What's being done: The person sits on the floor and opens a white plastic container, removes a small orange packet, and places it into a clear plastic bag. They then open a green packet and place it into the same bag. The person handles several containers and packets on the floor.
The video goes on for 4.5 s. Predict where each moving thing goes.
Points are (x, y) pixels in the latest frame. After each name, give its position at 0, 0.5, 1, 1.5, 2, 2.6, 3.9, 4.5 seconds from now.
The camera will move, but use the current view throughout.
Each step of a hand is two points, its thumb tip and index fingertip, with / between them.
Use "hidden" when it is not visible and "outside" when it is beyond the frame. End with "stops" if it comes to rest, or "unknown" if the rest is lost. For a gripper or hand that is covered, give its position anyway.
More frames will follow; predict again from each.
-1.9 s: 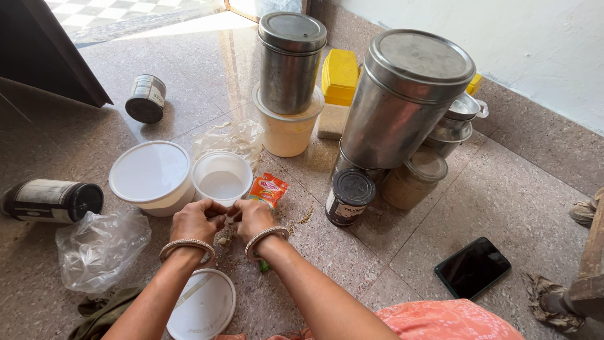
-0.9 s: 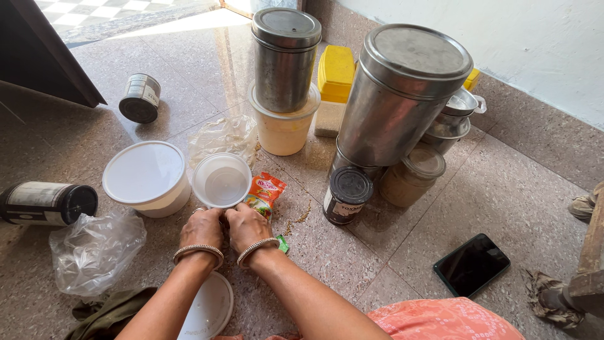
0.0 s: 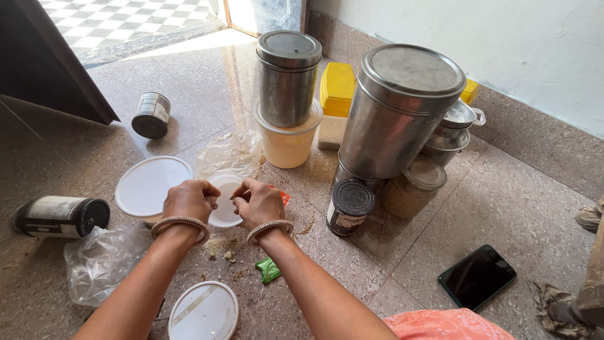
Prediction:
left hand: (212, 198)/(217, 195) (210, 199)/(228, 183) (214, 239)/(217, 234) (215, 256)/(217, 255) (225, 237)/(233, 234) (202, 250)/(202, 241) (212, 266)/(205, 267) (214, 251)/(205, 244)
right hand: (236, 199)/(235, 196) (240, 215)/(226, 197) (228, 230)/(229, 226) (240, 253)/(242, 247) (240, 239)/(242, 229) (225, 247)/(218, 246) (226, 243)/(224, 246) (214, 249)/(206, 247)

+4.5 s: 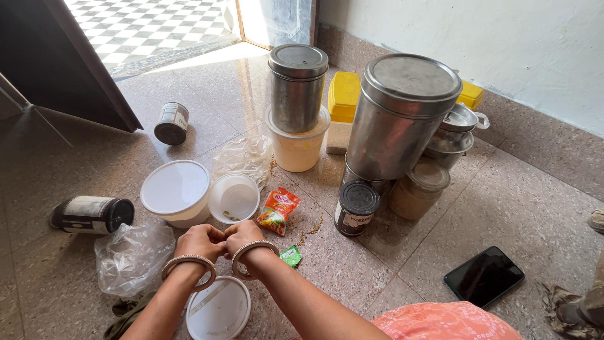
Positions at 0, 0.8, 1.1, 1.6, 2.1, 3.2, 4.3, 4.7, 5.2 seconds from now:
orange spice packet: (278, 210) (278, 210) (278, 210) (278, 210) (280, 200) (269, 218) (274, 214) (275, 201) (264, 227)
small open white plastic container: (234, 198) (241, 187) (239, 189) (227, 226) (217, 231) stops
left hand: (228, 245)/(220, 239) (231, 203)/(236, 192) (225, 205)/(235, 198) (221, 217)/(228, 215) (267, 202)/(260, 186) (260, 201)/(262, 217) (261, 201)/(259, 211) (263, 206)/(258, 200) (253, 228)/(253, 225)
right hand: (228, 244)/(220, 242) (247, 217)/(239, 209) (245, 214)/(240, 216) (237, 219)/(239, 211) (286, 200)/(309, 183) (271, 204)/(266, 209) (272, 204)/(282, 216) (270, 207)/(277, 202) (273, 225)/(268, 215)

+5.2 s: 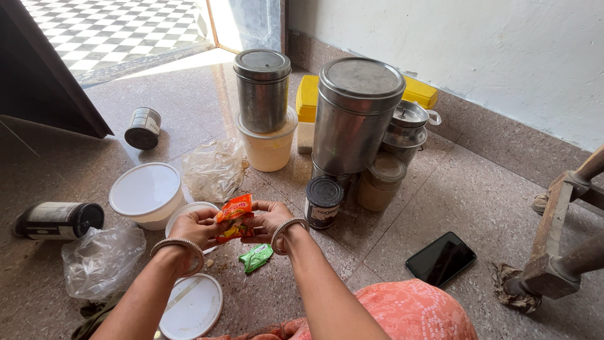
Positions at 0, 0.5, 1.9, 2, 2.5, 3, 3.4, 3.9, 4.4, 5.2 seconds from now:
orange spice packet: (234, 217) (239, 218) (219, 219) (217, 219) (228, 228) (229, 239) (230, 233) (232, 231) (231, 240) (231, 239)
left hand: (227, 222)/(227, 220) (223, 216)/(232, 207) (213, 208)/(209, 203) (212, 207)/(206, 201) (218, 211)/(214, 207) (220, 223)/(217, 221) (226, 217)/(220, 221) (222, 223)/(226, 224) (222, 222)/(221, 229) (228, 219)/(225, 224)
right hand: (246, 219)/(242, 210) (252, 210)/(238, 206) (217, 201)/(219, 199) (218, 202)/(220, 201) (228, 199)/(226, 206) (221, 206)/(225, 217) (224, 206)/(225, 210) (223, 204)/(227, 207) (224, 207)/(228, 210) (224, 197)/(227, 212)

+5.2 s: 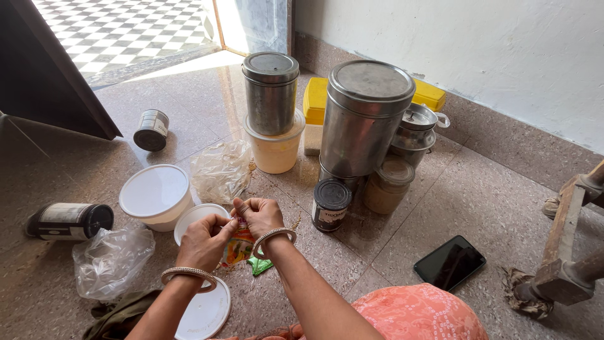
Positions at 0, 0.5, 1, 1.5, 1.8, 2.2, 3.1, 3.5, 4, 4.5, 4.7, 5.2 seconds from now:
left hand: (236, 222)/(233, 226) (239, 228)/(233, 227) (232, 234)/(231, 234) (219, 224)/(223, 214) (214, 226)/(221, 219) (225, 226)/(225, 223) (223, 229)/(219, 230) (221, 227)/(217, 229) (215, 227)/(216, 225) (221, 223)/(219, 220) stops
right hand: (232, 200)/(234, 215) (235, 200)/(237, 219) (223, 212)/(229, 222) (227, 218)/(229, 212) (228, 221)/(225, 215) (229, 223)/(227, 217) (227, 219)/(228, 216) (228, 221)/(234, 214) (224, 222)/(222, 221) (229, 221)/(231, 216) stops

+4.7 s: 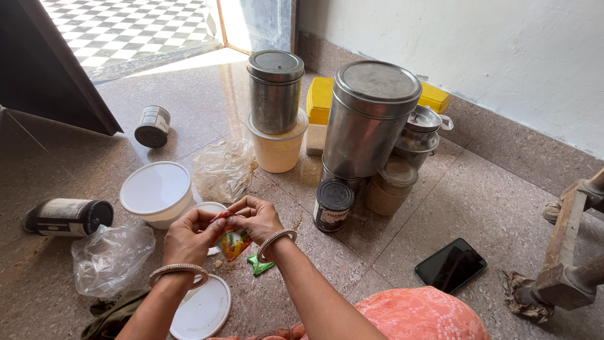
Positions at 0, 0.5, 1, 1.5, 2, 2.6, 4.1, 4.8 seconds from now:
orange spice packet: (232, 239) (232, 238) (230, 239) (230, 236) (228, 234) (224, 234) (216, 235) (188, 231)
left hand: (223, 221)/(220, 220) (224, 219)/(221, 222) (223, 221)/(222, 218) (223, 217)/(223, 214) (214, 218)/(223, 211) (218, 222)/(216, 217) (216, 228)/(216, 232) (174, 225)/(182, 219)
right hand: (228, 218)/(230, 213) (224, 218)/(229, 213) (226, 219)/(229, 211) (228, 216)/(228, 210) (228, 213)/(229, 203) (227, 220)/(227, 208) (220, 222)/(222, 217) (180, 229)/(187, 219)

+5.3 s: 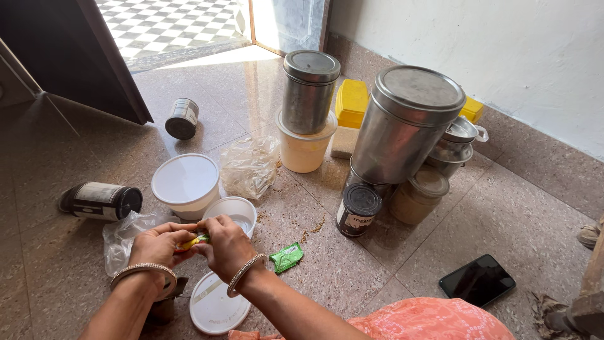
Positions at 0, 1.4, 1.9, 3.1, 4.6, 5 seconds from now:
orange spice packet: (194, 242) (144, 230) (290, 196) (297, 195) (297, 190) (317, 178)
clear plastic bag: (129, 240) (157, 206) (280, 219) (287, 226) (289, 200) (297, 188)
left hand: (190, 230)/(195, 230) (114, 194)/(146, 206) (296, 232)/(282, 204) (290, 212)/(277, 209) (262, 194)/(261, 193) (272, 180)/(251, 177)
right hand: (197, 248)/(202, 226) (135, 241)/(148, 225) (291, 208)/(292, 200) (297, 204)/(298, 189) (298, 205)/(299, 193) (313, 185)/(316, 183)

